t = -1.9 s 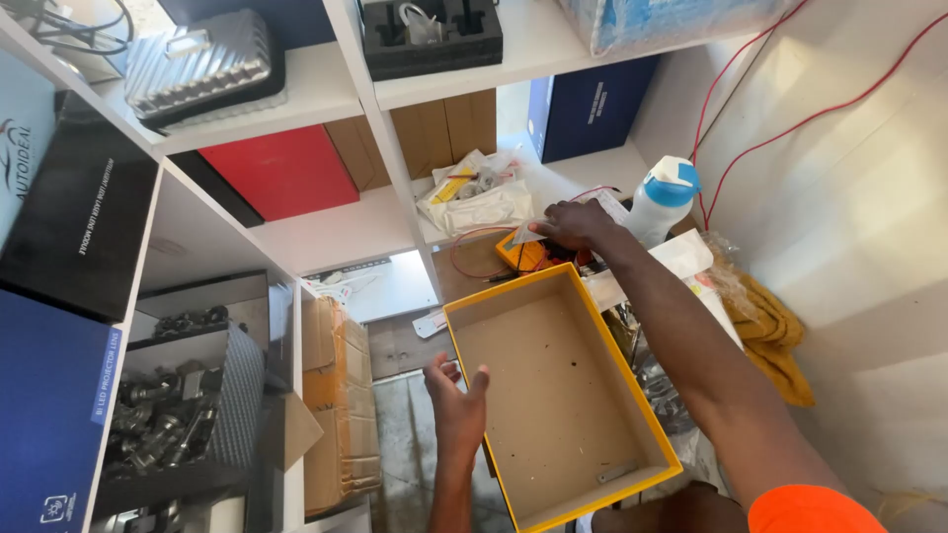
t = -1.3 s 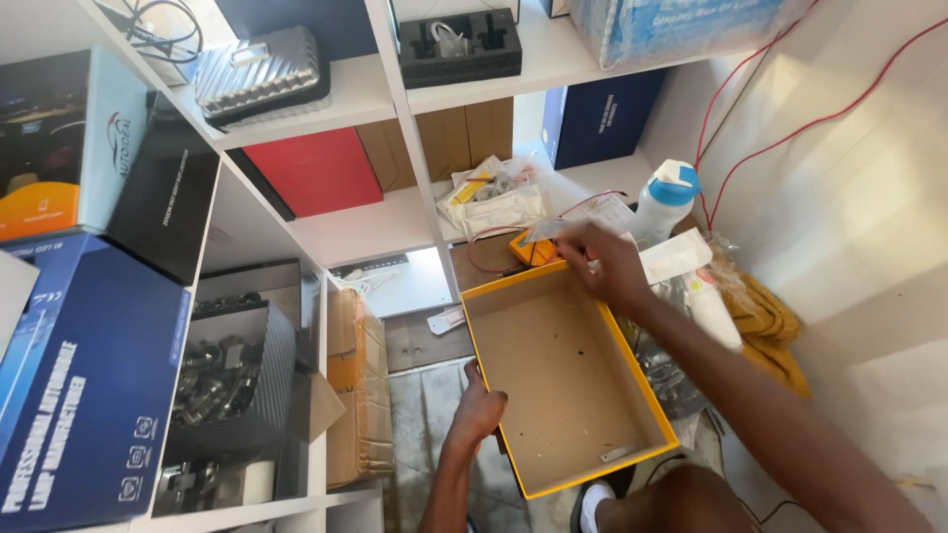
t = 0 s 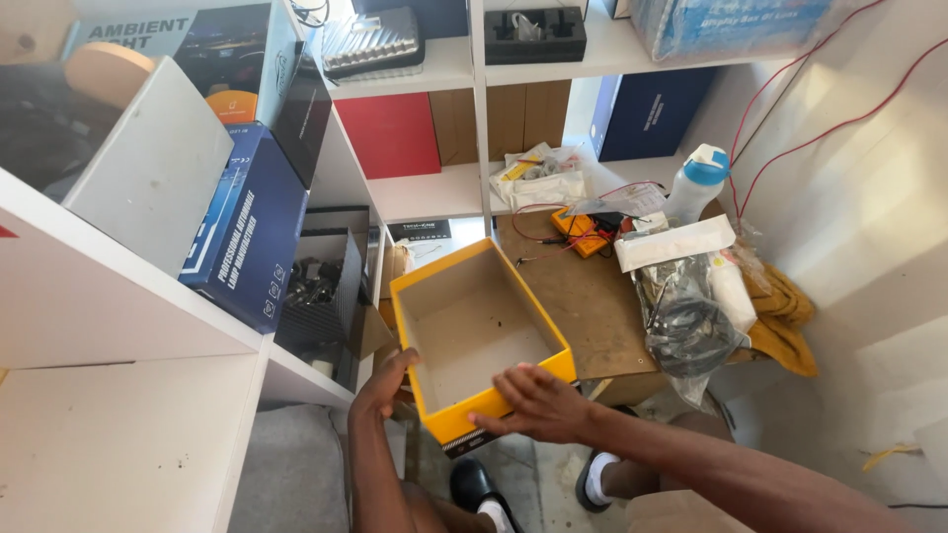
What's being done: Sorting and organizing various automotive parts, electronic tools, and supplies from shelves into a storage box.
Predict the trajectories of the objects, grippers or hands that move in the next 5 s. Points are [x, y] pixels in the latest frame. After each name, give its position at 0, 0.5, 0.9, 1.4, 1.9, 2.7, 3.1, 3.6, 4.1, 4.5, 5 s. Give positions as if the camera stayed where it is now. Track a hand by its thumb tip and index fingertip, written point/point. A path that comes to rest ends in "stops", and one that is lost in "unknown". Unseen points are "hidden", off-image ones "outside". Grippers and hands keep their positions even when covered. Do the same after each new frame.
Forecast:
yellow and black cardboard box: [480, 341] [489, 308] [513, 299] [499, 305] [491, 284] [502, 296] [502, 332] [549, 317] [540, 315] [537, 317] [570, 326]
left hand: [420, 350]/[426, 350] [340, 327]/[374, 332] [382, 313]/[419, 305] [364, 316]/[406, 289] [348, 314]/[374, 285] [373, 304]/[414, 297] [457, 311]/[469, 310] [506, 304]/[520, 312] [512, 334]/[515, 316] [527, 326]/[525, 322] [464, 260]/[452, 264]
right hand: [511, 402]/[472, 417] [538, 327]/[600, 295] [581, 303]/[562, 315] [585, 307]/[566, 319] [599, 308]/[574, 315] [578, 355]/[645, 297] [540, 405]/[518, 399] [568, 404]/[549, 366] [552, 400]/[560, 358] [618, 356]/[614, 344] [641, 203]/[649, 192]

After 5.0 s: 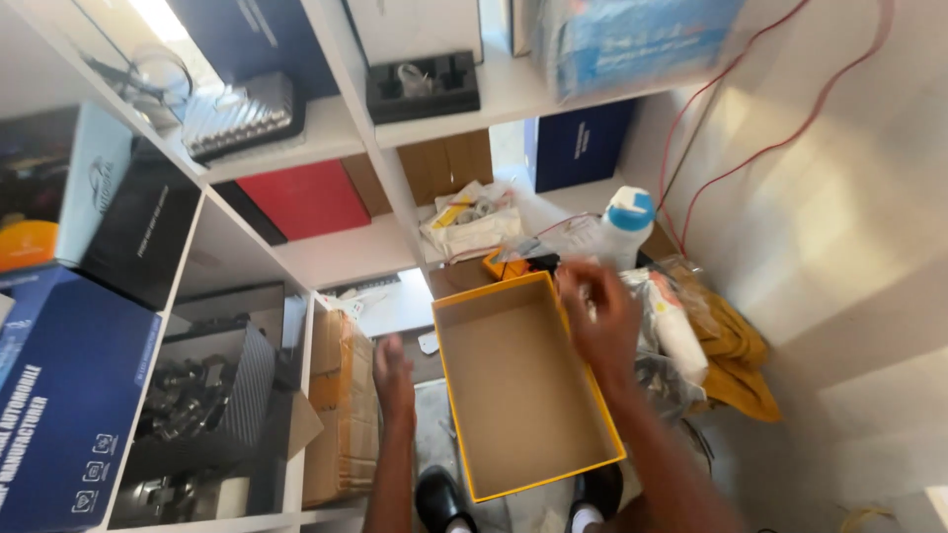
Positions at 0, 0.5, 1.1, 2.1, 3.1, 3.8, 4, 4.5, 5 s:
left hand: [393, 339]/[386, 337] [459, 251]/[456, 233] [476, 255]/[453, 205] [475, 253]/[467, 208] [474, 241]/[470, 207] [481, 250]/[473, 212] [465, 243]/[459, 207] [458, 253]/[435, 238] [449, 259]/[440, 251]
right hand: [563, 281]/[569, 267] [490, 193]/[481, 189] [481, 198]/[479, 181] [479, 219]/[474, 211] [502, 225]/[507, 207] [479, 241]/[466, 192] [475, 241]/[465, 192] [474, 242]/[463, 205] [474, 240]/[455, 207]

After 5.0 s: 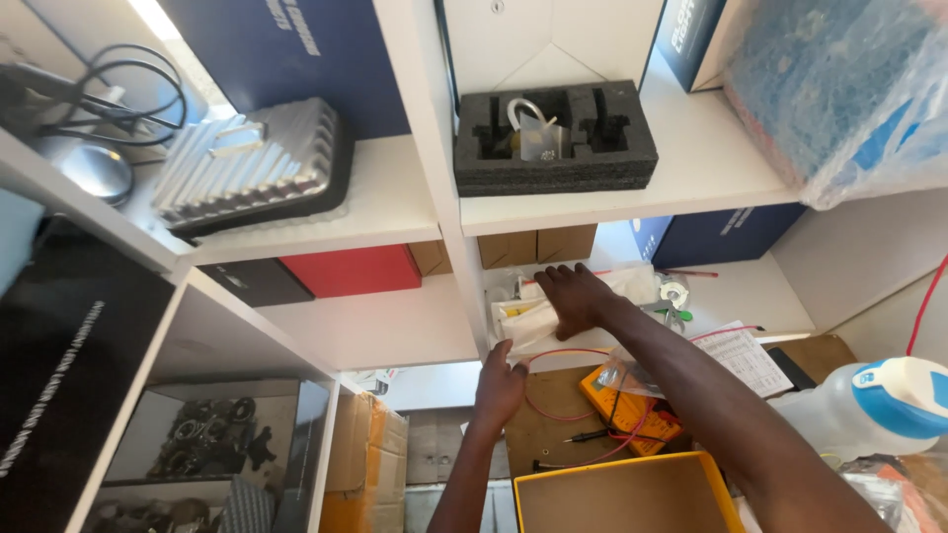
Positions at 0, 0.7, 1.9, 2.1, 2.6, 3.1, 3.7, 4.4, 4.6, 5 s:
yellow and black cardboard box: [625, 503] [625, 503] outside outside outside stops
bundle of white packets: [541, 315] [567, 299] outside outside outside outside outside outside outside outside
left hand: [525, 359]/[510, 340] [510, 275]/[498, 249] outside/[508, 526] outside outside outside/[559, 526] outside outside outside outside
right hand: [561, 334]/[537, 281] [575, 327]/[557, 272] outside/[644, 404] outside [556, 530]/[585, 486] [599, 531]/[588, 505] outside/[601, 508] [624, 511]/[643, 479] outside/[629, 509] outside/[623, 528]

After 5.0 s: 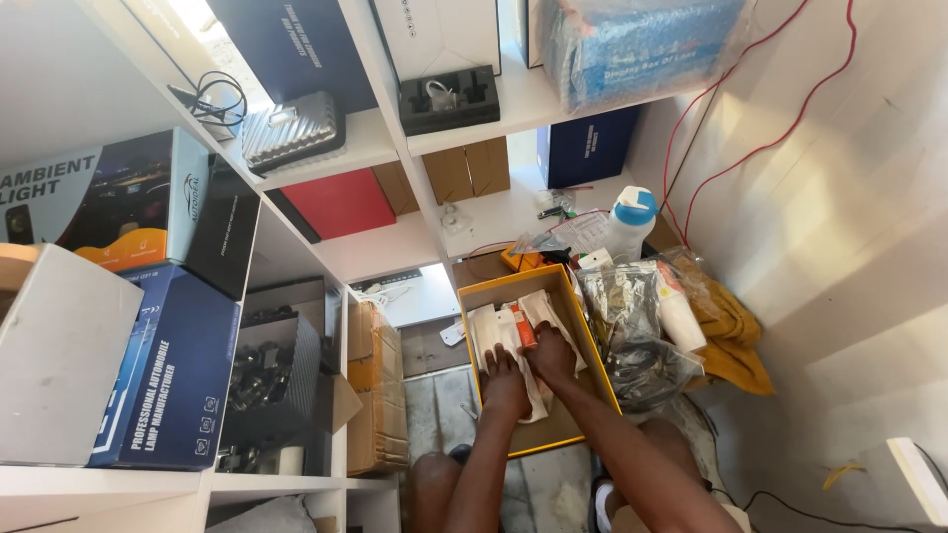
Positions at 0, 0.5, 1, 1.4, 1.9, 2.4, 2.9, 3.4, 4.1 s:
bagged coil of black cable: [649, 373] [649, 373] [649, 373] [649, 373] [649, 373] [639, 385] [660, 353] [546, 337] [542, 324]
small translucent pouch: hidden hidden hidden hidden hidden [538, 402] [528, 388] [557, 414] [557, 414]
left hand: [526, 413]/[507, 355] [515, 367]/[503, 344] [545, 412]/[534, 343] [547, 390]/[525, 342] [535, 398]/[544, 374] [533, 378]/[535, 370] [516, 378]/[517, 362] [531, 377]/[489, 360] [525, 323]/[518, 325]
right hand: [527, 348]/[536, 333] [518, 369]/[508, 348] [544, 348]/[554, 317] [544, 355]/[541, 324] [665, 310]/[666, 303] [652, 374]/[666, 340] [687, 346]/[697, 334] [551, 326]/[544, 311] [615, 320]/[666, 310]

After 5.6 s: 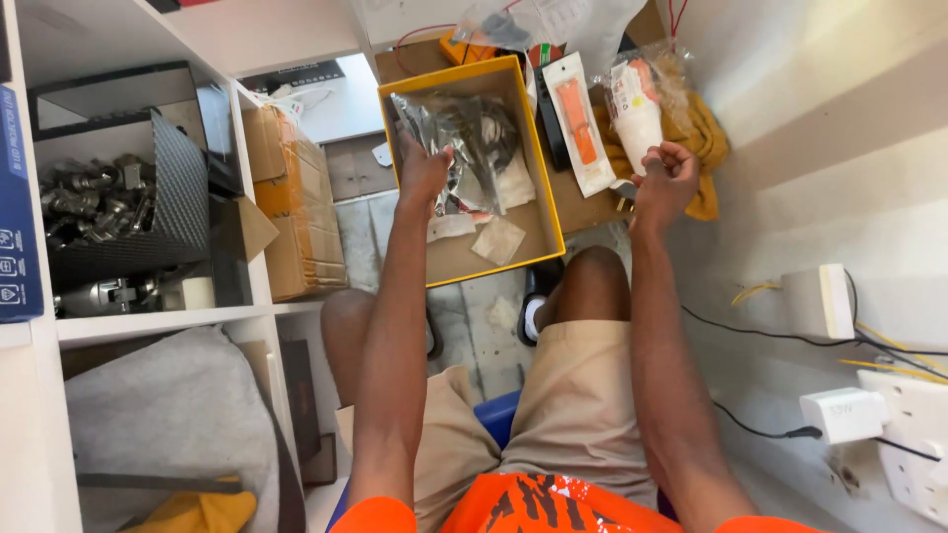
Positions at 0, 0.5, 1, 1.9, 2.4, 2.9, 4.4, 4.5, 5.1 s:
silver foil bag: [449, 151] [434, 149] [429, 158] [447, 155] [459, 139] stops
white packet with orange strap: [578, 124] [573, 106] [577, 115] [623, 119] [497, 165] [492, 124] [511, 140] stops
wrapped stack of white cups: [637, 118] [637, 118] [637, 118] [637, 118] [637, 118] [639, 99] [502, 244] stops
left hand: [454, 147]/[401, 123] [496, 173]/[469, 124] [494, 168]/[461, 125] [500, 168]/[456, 122] [487, 156]/[470, 133] [531, 167]/[510, 116] [476, 268]/[486, 227] [475, 269]/[481, 228] [479, 272]/[481, 218]
right hand: [650, 156]/[666, 147] [557, 156]/[609, 106] [555, 134]/[590, 110] [615, 135]/[622, 138] [615, 156]/[618, 141] [627, 136]/[673, 114] [503, 229]/[495, 211] [531, 178]/[530, 159] [561, 155]/[588, 129]

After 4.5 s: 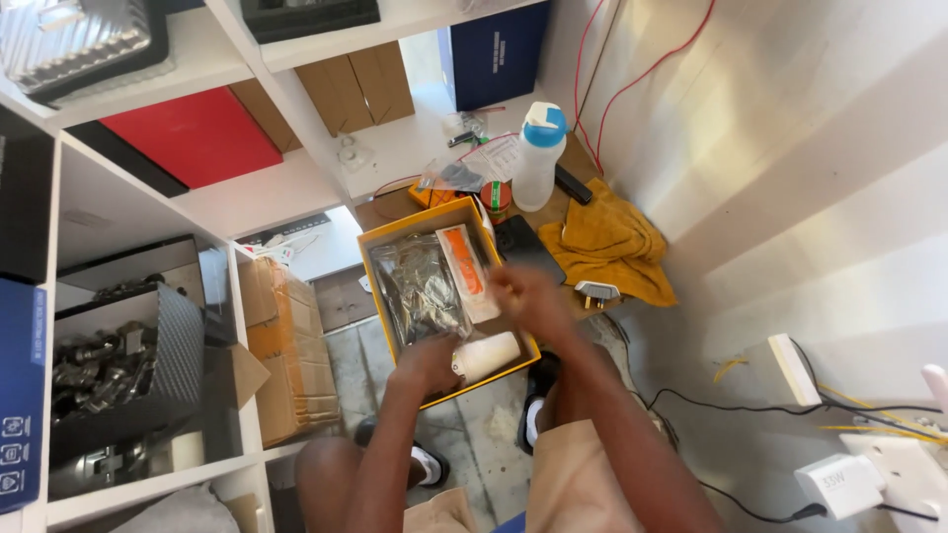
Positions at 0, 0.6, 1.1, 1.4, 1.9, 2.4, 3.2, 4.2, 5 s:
wrapped stack of white cups: [483, 357] [486, 352] [408, 319] [419, 324] [439, 314] [448, 306] [438, 303] [438, 337] [473, 354]
blue smartphone: [526, 249] [522, 250] [494, 298] [456, 367] [452, 380] stops
left hand: [459, 379]/[461, 338] [463, 382]/[459, 329] [387, 377]/[378, 302] [397, 381]/[397, 312] [420, 368]/[413, 304] [440, 357]/[425, 302] [437, 352]/[407, 307] [428, 368]/[408, 325] [460, 376]/[446, 329]
right hand: [495, 290]/[491, 274] [523, 263]/[543, 238] [516, 305]/[504, 288] [476, 341]/[463, 336] [475, 351]/[464, 348] [569, 285]/[580, 266] [495, 344]/[489, 330] [488, 342]/[487, 337] [533, 240]/[532, 232]

